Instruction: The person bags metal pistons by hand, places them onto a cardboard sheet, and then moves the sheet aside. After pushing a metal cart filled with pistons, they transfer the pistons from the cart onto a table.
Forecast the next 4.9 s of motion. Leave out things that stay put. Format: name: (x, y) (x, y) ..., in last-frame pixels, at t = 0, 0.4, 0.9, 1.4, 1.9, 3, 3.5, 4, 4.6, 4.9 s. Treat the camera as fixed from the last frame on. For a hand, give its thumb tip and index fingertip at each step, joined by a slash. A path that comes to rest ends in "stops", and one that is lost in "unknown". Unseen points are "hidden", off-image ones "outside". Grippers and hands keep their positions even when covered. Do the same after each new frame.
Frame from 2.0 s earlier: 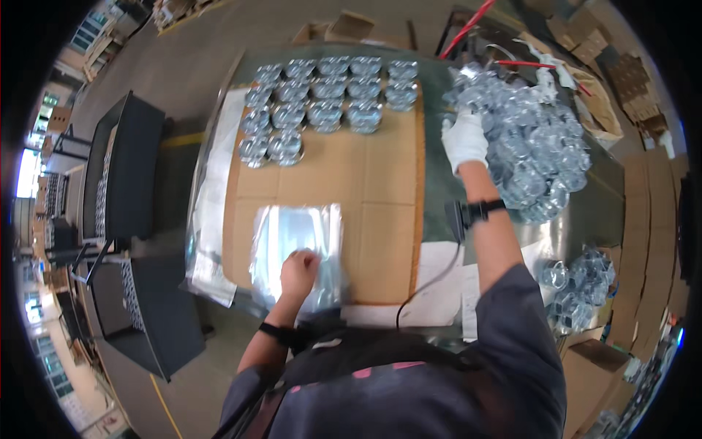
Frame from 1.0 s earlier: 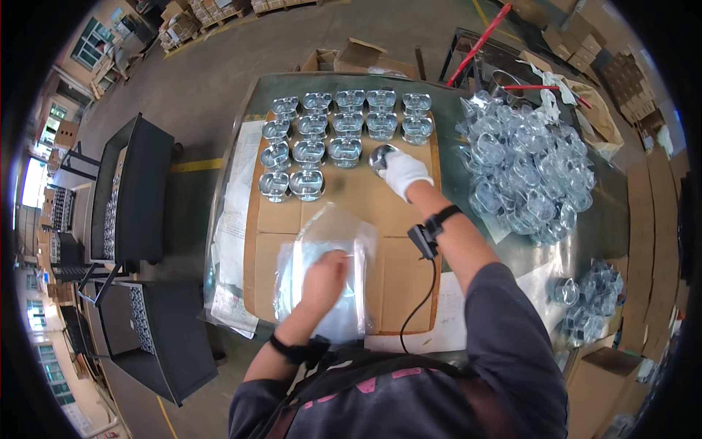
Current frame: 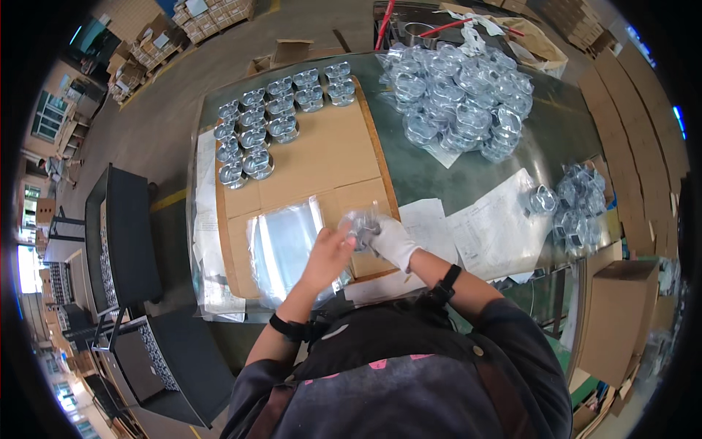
silver metal piston: (361, 229) (352, 232) (425, 122) (414, 123) hidden hidden hidden hidden hidden hidden
silver metal piston: (284, 130) (284, 130) (284, 130) (284, 130) (284, 130) (367, 211) (378, 231) (368, 241) (407, 117) (404, 95)
clear plastic bag: (362, 226) (352, 232) (425, 122) (414, 123) hidden hidden hidden hidden hidden hidden
clear plastic bag: hidden hidden hidden (293, 241) (252, 208) (338, 218) (377, 225) (368, 239) (404, 115) (405, 95)
left hand: (342, 235)/(349, 229) (360, 253)/(350, 242) (306, 254)/(294, 248) (309, 248)/(298, 247) (247, 249)/(249, 246) (351, 223)/(356, 223) (353, 228)/(357, 219) (373, 262)/(363, 256) (322, 243)/(310, 227) (309, 248)/(301, 249)
right hand: (361, 245)/(365, 223) (360, 239)/(352, 230) (424, 126)/(427, 117) (315, 232)/(323, 236) (257, 172)/(277, 185) (356, 230)/(356, 219) (376, 217)/(368, 219) (383, 255)/(381, 237) (407, 124)/(413, 117) (392, 119)/(404, 110)

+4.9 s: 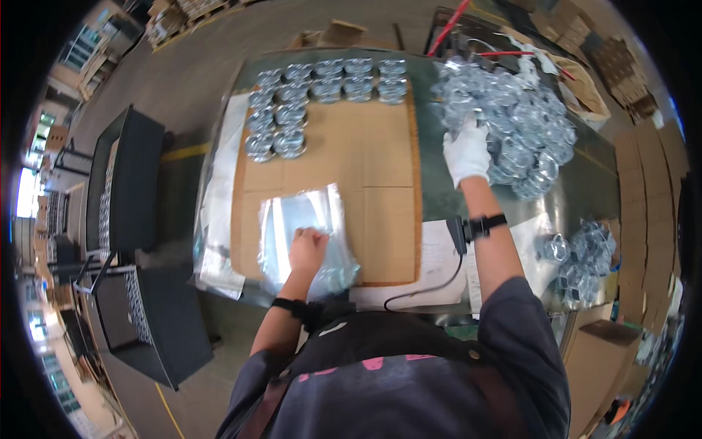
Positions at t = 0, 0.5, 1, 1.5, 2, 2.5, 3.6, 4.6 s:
silver metal piston: (290, 143) (290, 143) (308, 145) (363, 224) (407, 257) (404, 254) hidden hidden
clear plastic bag: hidden (308, 227) (283, 218) (321, 216) (407, 256) (405, 253) hidden hidden
clear plastic bag: hidden hidden hidden hidden hidden hidden (310, 233) (246, 217)
left hand: (327, 239)/(318, 238) (327, 240)/(320, 230) (307, 218)/(306, 216) (340, 216)/(340, 210) (399, 231)/(405, 234) (397, 280)/(392, 271) (325, 243)/(312, 237) (260, 225)/(261, 226)
right hand: (446, 136)/(460, 130) (311, 225)/(317, 232) (307, 149)/(314, 146) (369, 244)/(376, 231) (411, 265)/(420, 239) (416, 264)/(411, 254) (329, 233)/(336, 235) (261, 202)/(280, 215)

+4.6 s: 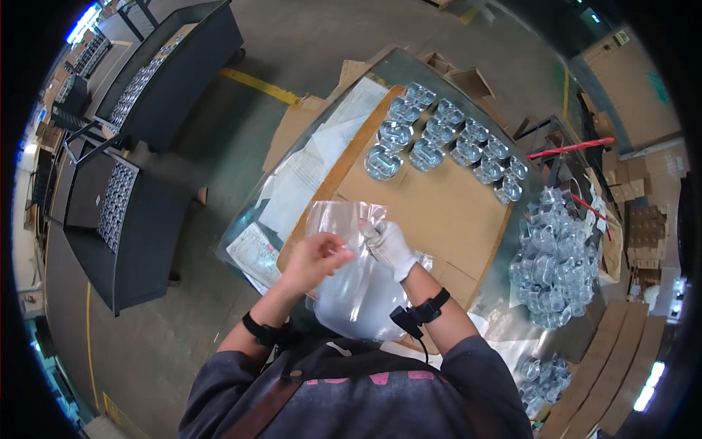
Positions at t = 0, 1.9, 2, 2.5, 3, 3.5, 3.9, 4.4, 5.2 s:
silver metal piston: (383, 162) (410, 293) (405, 292) (454, 337) (445, 315) (508, 298) (514, 298) stops
silver metal piston: (427, 155) (427, 155) (427, 155) (427, 155) (427, 155) (427, 155) (427, 155) (427, 155) (428, 244)
clear plastic bag: (346, 239) (406, 266) (407, 271) (451, 328) (444, 314) (507, 297) (514, 298) stops
clear plastic bag: hidden hidden hidden hidden hidden hidden (412, 302) (392, 276) (397, 236)
left hand: (347, 250)/(344, 250) (405, 274)/(407, 274) (407, 278)/(409, 274) (441, 299)/(444, 306) (422, 330)/(423, 318) (405, 307)/(402, 294) (378, 282)/(369, 277) (382, 285)/(376, 274) (385, 268)/(385, 267)
right hand: (357, 223)/(369, 248) (402, 307)/(412, 293) (398, 308)/(408, 296) (441, 341)/(447, 328) (440, 326)/(444, 315) (498, 300)/(504, 294) (412, 296)/(417, 289) (382, 267)/(382, 279) (405, 255)/(409, 240)

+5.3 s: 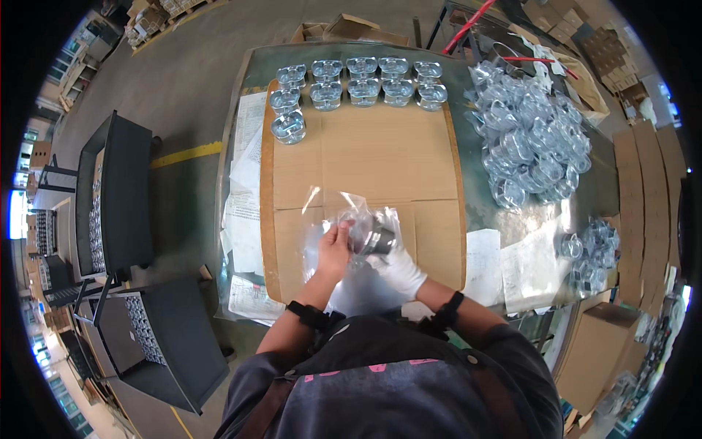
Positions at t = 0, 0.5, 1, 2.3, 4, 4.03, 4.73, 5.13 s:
silver metal piston: (375, 236) (459, 260) (464, 258) (539, 205) stops
silver metal piston: (288, 127) (288, 127) (288, 127) (288, 127) (358, 236) (356, 237) (461, 250) (453, 261)
clear plastic bag: (338, 218) (448, 250) (461, 256) (539, 205) stops
clear plastic bag: hidden hidden hidden (367, 243) (359, 229) (358, 231) (464, 254) (450, 259)
left hand: (355, 235)/(359, 232) (416, 237)/(424, 238) (446, 277)/(438, 267) (382, 256)/(369, 251) (337, 231)/(339, 229) (337, 233)/(337, 230) (464, 280)/(466, 272) (444, 273)/(441, 262)
right hand: (368, 257)/(373, 241) (434, 269)/(442, 252) (464, 272)/(462, 258) (379, 243)/(379, 245) (363, 250)/(376, 240) (364, 253)/(378, 244) (458, 256)/(450, 252) (450, 263)/(457, 251)

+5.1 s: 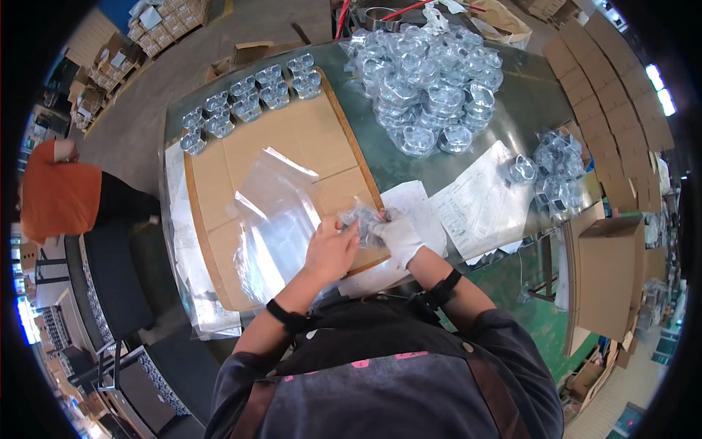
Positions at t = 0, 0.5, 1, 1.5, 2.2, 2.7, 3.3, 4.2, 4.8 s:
silver metal piston: (363, 225) (362, 216) (414, 124) (412, 127) (412, 127) (412, 127) (412, 127) hidden hidden
clear plastic bag: (361, 224) (359, 220) (414, 126) (412, 127) (412, 127) (412, 127) (412, 127) hidden hidden
clear plastic bag: (276, 189) (275, 187) (283, 192) (278, 237) (288, 239) hidden hidden hidden hidden
stack of clear plastic bags: (280, 252) (280, 252) (280, 252) (280, 252) (288, 261) (291, 270) (277, 260) (264, 257) (270, 259)
left hand: (359, 240)/(354, 230) (278, 201)/(277, 199) (263, 186)/(246, 175) (264, 231)/(259, 222) (306, 249)/(294, 239) (293, 254)/(276, 225) (264, 247)/(267, 239) (264, 229)/(273, 224) (268, 234)/(273, 230)
right hand: (365, 229)/(375, 215) (375, 221)/(372, 220) (413, 136)/(414, 119) (299, 232)/(299, 230) (314, 244)/(325, 234) (322, 263)/(322, 248) (296, 248)/(296, 238) (244, 232)/(259, 232) (230, 228)/(238, 242)

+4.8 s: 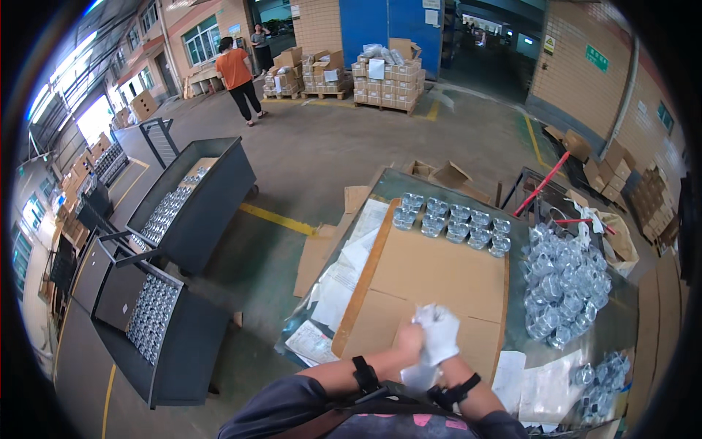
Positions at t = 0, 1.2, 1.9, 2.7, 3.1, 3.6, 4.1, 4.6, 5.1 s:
silver metal piston: (499, 245) (499, 245) (504, 246) (481, 323) (510, 365) (501, 370) (576, 303) hidden hidden
clear plastic bag: hidden (436, 339) (439, 277) (471, 322) (505, 364) (494, 369) (573, 303) hidden hidden
clear plastic bag: hidden hidden hidden hidden hidden hidden hidden (426, 337) (421, 293)
left hand: (422, 328)/(426, 328) (439, 351)/(427, 346) (439, 286)/(439, 285) (487, 338)/(497, 328) (504, 343)/(503, 348) (486, 382)/(488, 371) (472, 359)/(472, 345) (437, 335)/(431, 333) (416, 290)/(414, 285)
right hand: (425, 306)/(419, 319) (452, 351)/(453, 351) (499, 253)/(499, 256) (483, 321)/(478, 317) (503, 378)/(516, 363) (494, 381)/(495, 372) (579, 313)/(578, 307) (493, 331)/(498, 323) (460, 262)/(462, 266)

